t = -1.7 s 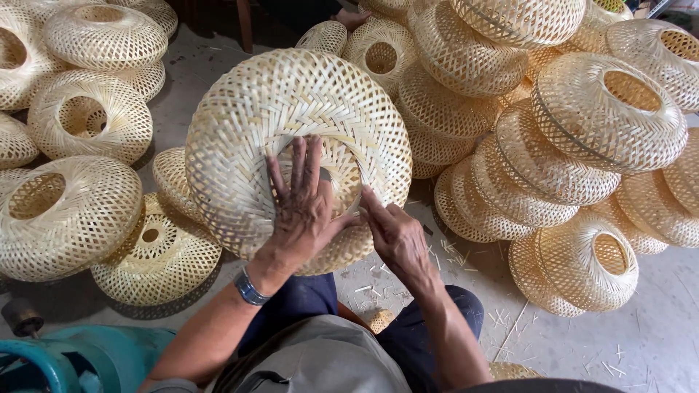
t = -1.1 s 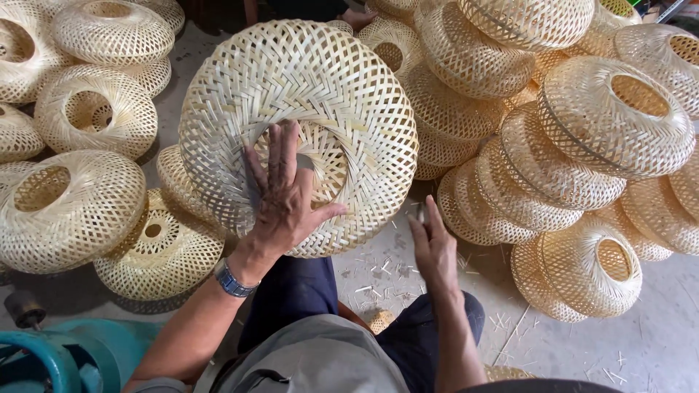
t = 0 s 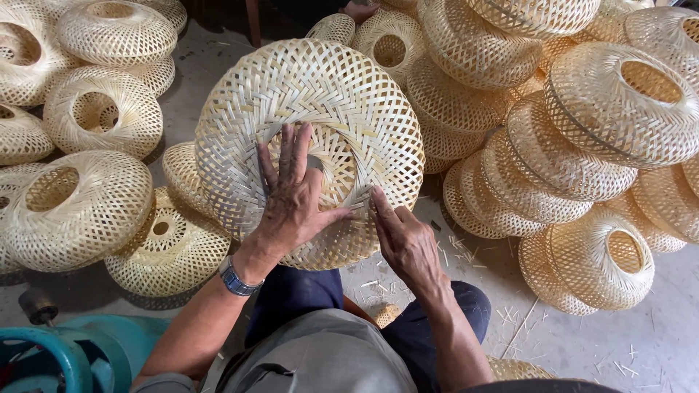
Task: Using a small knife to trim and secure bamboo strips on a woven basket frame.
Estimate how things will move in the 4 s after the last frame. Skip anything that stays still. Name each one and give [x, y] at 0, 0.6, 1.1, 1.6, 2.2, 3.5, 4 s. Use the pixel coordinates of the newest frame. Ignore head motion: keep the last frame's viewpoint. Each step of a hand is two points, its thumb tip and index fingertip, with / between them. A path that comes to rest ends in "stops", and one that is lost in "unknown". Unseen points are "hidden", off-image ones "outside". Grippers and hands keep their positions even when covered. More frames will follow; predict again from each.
round woven bamboo basket: [309, 153] [315, 161] [311, 164] [308, 161] [318, 165] [317, 164] [330, 158]
small knife: [403, 249] [420, 292] [425, 285] [414, 292] [379, 212] [419, 282] [406, 296]
left hand: [349, 214]/[317, 184] [359, 211]/[322, 188] [352, 213]/[316, 182] [356, 215]/[318, 184] [371, 225]/[337, 203] [357, 229]/[324, 200] [347, 202]/[316, 190]
right hand: [374, 222]/[377, 186] [352, 239]/[351, 210] [421, 212]/[440, 196] [400, 231]/[418, 205] [372, 221]/[392, 182] [422, 216]/[434, 199] [418, 236]/[423, 211]

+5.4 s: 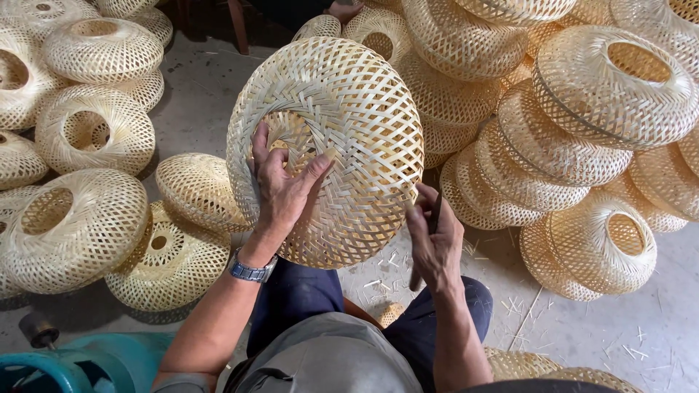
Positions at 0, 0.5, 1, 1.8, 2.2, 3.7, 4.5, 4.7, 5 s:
round woven bamboo basket: [324, 153] [313, 135] [315, 141] [317, 141] [331, 150] [337, 189] [338, 173] [338, 161] [346, 141]
small knife: [426, 242] [433, 259] [434, 261] [434, 264] [425, 230] hidden [441, 252] [433, 260] [426, 263]
left hand: [326, 163]/[296, 159] [338, 153]/[295, 144] [339, 154]/[303, 143] [335, 150]/[302, 138] [340, 160]/[309, 143] [333, 189]/[322, 168] [324, 176]/[317, 157] [320, 165]/[313, 147] [320, 161]/[314, 146]
right hand: [409, 209]/[417, 188] [382, 230]/[401, 190] [386, 232]/[369, 199] [411, 226]/[423, 211] [393, 216]/[410, 197] [394, 237]/[389, 209] [410, 230]/[417, 210] stops

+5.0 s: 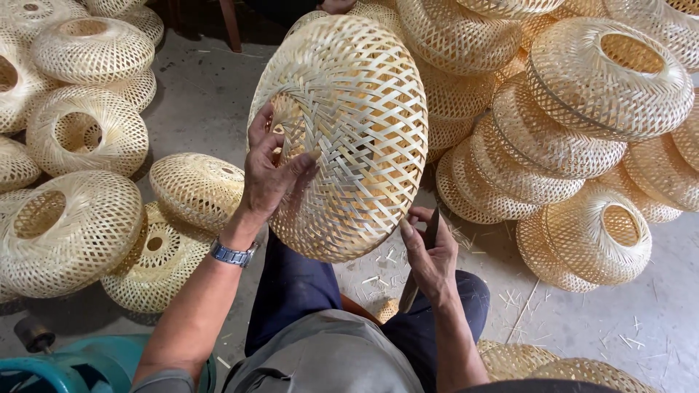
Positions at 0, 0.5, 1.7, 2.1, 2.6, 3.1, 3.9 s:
round woven bamboo basket: [337, 139] [324, 117] [315, 126] [304, 113] [294, 117] [308, 120] [288, 118]
small knife: [422, 260] [412, 260] [409, 260] [405, 270] [396, 279] [416, 218] [400, 208]
left hand: [311, 160]/[306, 144] [321, 170]/[292, 146] [303, 155]/[286, 149] [304, 145]/[276, 139] [312, 146]/[273, 142] [331, 164]/[285, 149] [347, 184]/[301, 152]
right hand: [404, 227]/[409, 210] [414, 212]/[403, 189] [409, 212]/[397, 205] [422, 212]/[396, 205] [414, 225]/[389, 219] [379, 213]/[395, 190] [397, 206]/[409, 178]

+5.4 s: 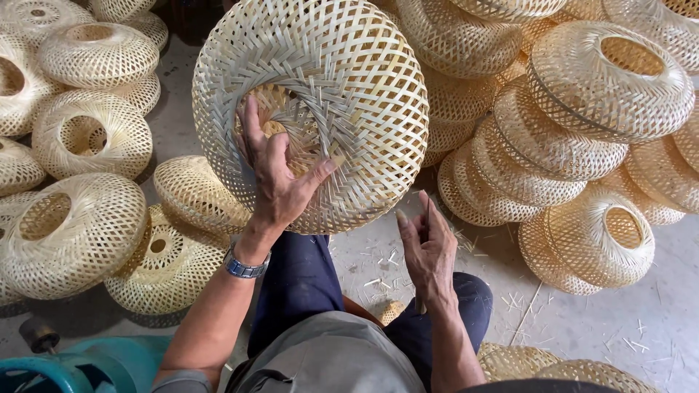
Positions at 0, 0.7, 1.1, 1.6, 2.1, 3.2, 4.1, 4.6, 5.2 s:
round woven bamboo basket: [310, 111] [315, 119] [309, 112] [314, 128] [302, 120] [280, 125] [275, 133] [306, 129] [316, 142]
small knife: [423, 257] [420, 201] [417, 197] hidden hidden [377, 201] [398, 247] [409, 271] [431, 221]
left hand: [334, 162]/[293, 149] [326, 171]/[290, 158] [330, 177]/[288, 158] [320, 173]/[286, 165] [315, 173]/[279, 159] [343, 187]/[296, 176] [340, 191]/[297, 176] [333, 188]/[289, 170] [340, 195]/[299, 176]
right hand: [400, 218]/[421, 191] [415, 206]/[434, 171] [408, 206]/[430, 166] [427, 199]/[438, 171] [427, 205]/[436, 185] [367, 204]/[388, 168] [377, 199]/[387, 175] [426, 201]/[435, 181] [406, 203]/[414, 181]

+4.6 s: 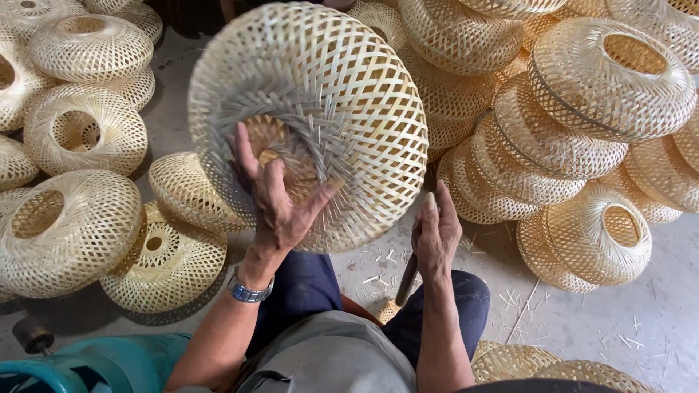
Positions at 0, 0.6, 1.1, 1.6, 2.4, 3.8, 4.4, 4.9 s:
round woven bamboo basket: [308, 127] [319, 141] [323, 152] [323, 114] [322, 133] [305, 87] [298, 125] [294, 127]
small knife: [411, 271] [434, 222] [427, 216] [424, 248] [431, 213] hidden [392, 283] [390, 277]
left hand: [336, 188]/[291, 168] [342, 194]/[301, 175] [338, 199]/[300, 182] [328, 184]/[298, 156] [335, 182]/[297, 162] [342, 191]/[298, 160] [345, 191]/[308, 172] [329, 194]/[294, 176]
right hand: [429, 201]/[437, 181] [409, 203]/[418, 180] [386, 218]/[404, 189] [404, 211]/[420, 188] [405, 200]/[412, 177] [379, 228]/[389, 211] [397, 245]/[389, 239] [394, 235]/[384, 230]

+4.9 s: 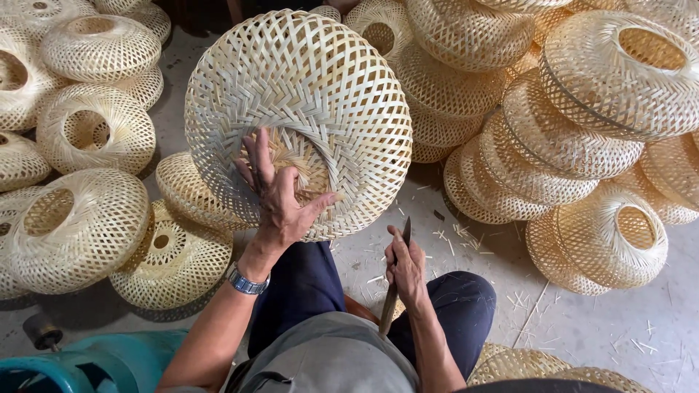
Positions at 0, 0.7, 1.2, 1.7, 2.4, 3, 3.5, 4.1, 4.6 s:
round woven bamboo basket: [298, 126] [305, 135] [317, 145] [319, 124] [315, 122] [296, 115] [304, 124] [305, 128] [308, 137]
small knife: [395, 277] [430, 226] [427, 232] [433, 239] [441, 250] [441, 255] [427, 201] [451, 254] [434, 245]
left hand: [334, 194]/[298, 175] [331, 208]/[292, 187] [321, 202]/[294, 189] [311, 194]/[290, 156] [313, 203]/[285, 174] [318, 208]/[273, 176] [310, 205]/[276, 171] [311, 208]/[273, 176] [302, 207]/[281, 171]
right hand: [400, 235]/[389, 229] [411, 186]/[427, 162] [392, 195]/[417, 176] [446, 205]/[441, 168] [431, 194]/[425, 161] [445, 196]/[450, 167] [422, 211]/[448, 169] [406, 208]/[412, 174] [448, 207]/[441, 178]

